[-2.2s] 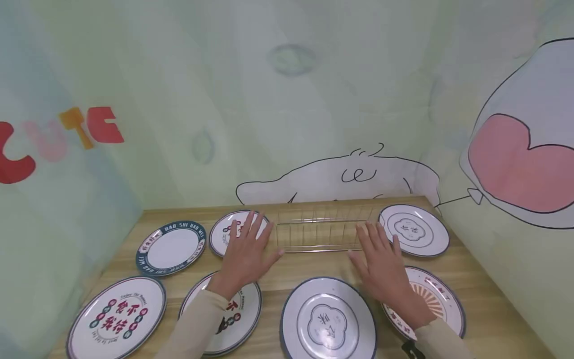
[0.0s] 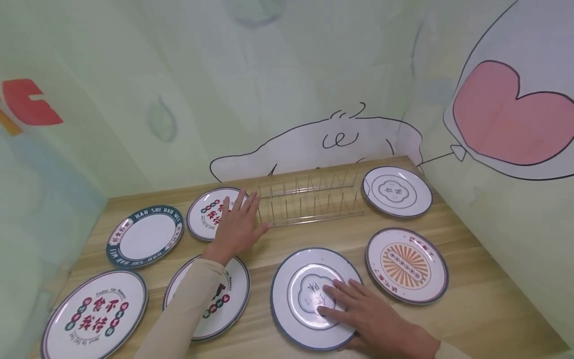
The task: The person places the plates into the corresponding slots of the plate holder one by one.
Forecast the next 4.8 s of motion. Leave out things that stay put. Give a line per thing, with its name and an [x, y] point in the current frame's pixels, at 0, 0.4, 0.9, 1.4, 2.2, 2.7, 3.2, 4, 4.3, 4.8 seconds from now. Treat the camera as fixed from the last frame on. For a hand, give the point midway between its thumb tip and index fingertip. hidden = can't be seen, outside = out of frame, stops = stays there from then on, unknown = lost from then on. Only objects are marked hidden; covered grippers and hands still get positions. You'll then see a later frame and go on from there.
large blue-rimmed plate with flower outline: [317, 298] [318, 289] [325, 269] [312, 248] [282, 206] [268, 187] [263, 183] stops
right hand: [314, 324] [314, 311] [324, 294] [310, 270] [275, 214] [259, 191] [255, 186] [249, 183] [246, 183] [274, 174]

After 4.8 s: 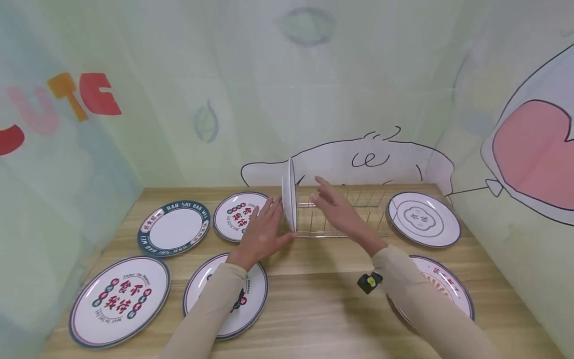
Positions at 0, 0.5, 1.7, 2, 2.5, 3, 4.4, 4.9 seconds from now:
white plate with flower outline: [422, 219] [422, 219] [424, 218] [426, 215] [430, 213] [427, 192] [350, 211] [331, 224]
left hand: [280, 215] [279, 214] [284, 202] [284, 203] unknown
right hand: [304, 184] [395, 213] [393, 230] [398, 225] [408, 222] [406, 211] [343, 230] [323, 234]

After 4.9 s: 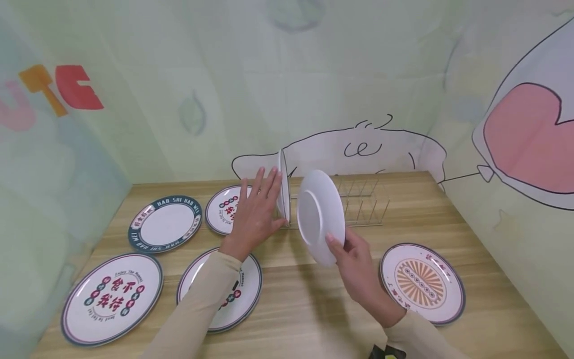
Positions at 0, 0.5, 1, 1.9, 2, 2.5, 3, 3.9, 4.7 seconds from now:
white plate with flower outline: [321, 217] [313, 207] [304, 195] [295, 185] [293, 186] [294, 187] stops
right hand: [314, 227] [305, 211] [293, 193] [282, 190] [281, 190] [279, 190] [279, 190] [345, 239] [364, 277]

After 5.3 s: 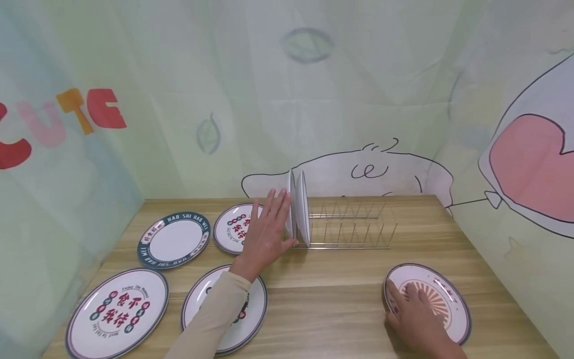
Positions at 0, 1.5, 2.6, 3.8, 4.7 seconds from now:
plate with orange sunburst: [427, 304] [399, 287] [341, 240] [320, 214] [313, 209]
right hand: [375, 294] [369, 286] [338, 232] [309, 205] [298, 205]

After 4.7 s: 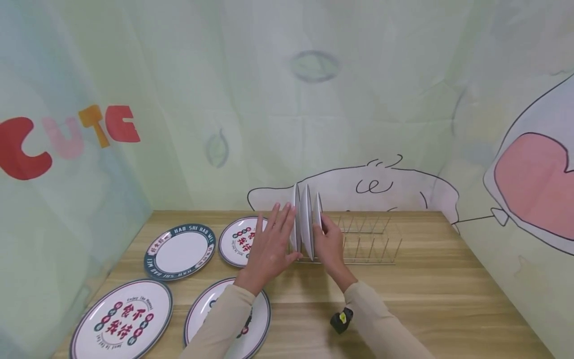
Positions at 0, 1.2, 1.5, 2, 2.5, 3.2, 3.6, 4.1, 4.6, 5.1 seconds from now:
plate with orange sunburst: [317, 221] [339, 217] stops
medium plate with red characters: [230, 322] [230, 322] [230, 322] [230, 322] [230, 322] [229, 321] [231, 322] [244, 321] [291, 309] [331, 289]
left hand: [288, 231] [286, 230] [274, 240] [238, 267] [221, 292] [209, 295] [205, 291] [217, 286] [263, 276] [311, 261]
right hand: [303, 217] [378, 230] [377, 232] [377, 230] stops

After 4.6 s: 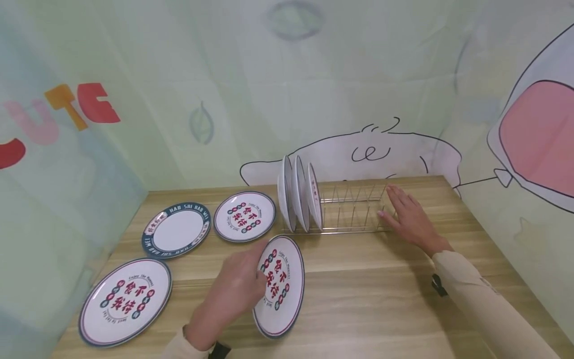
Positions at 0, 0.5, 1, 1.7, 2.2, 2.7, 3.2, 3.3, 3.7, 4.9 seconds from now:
medium plate with red characters: [278, 285] [317, 264] [333, 238] [332, 230] [333, 221] [334, 209] [333, 203] stops
left hand: [254, 254] [302, 237] [320, 216] [318, 203] [318, 198] [321, 184] [321, 175] [320, 174] stops

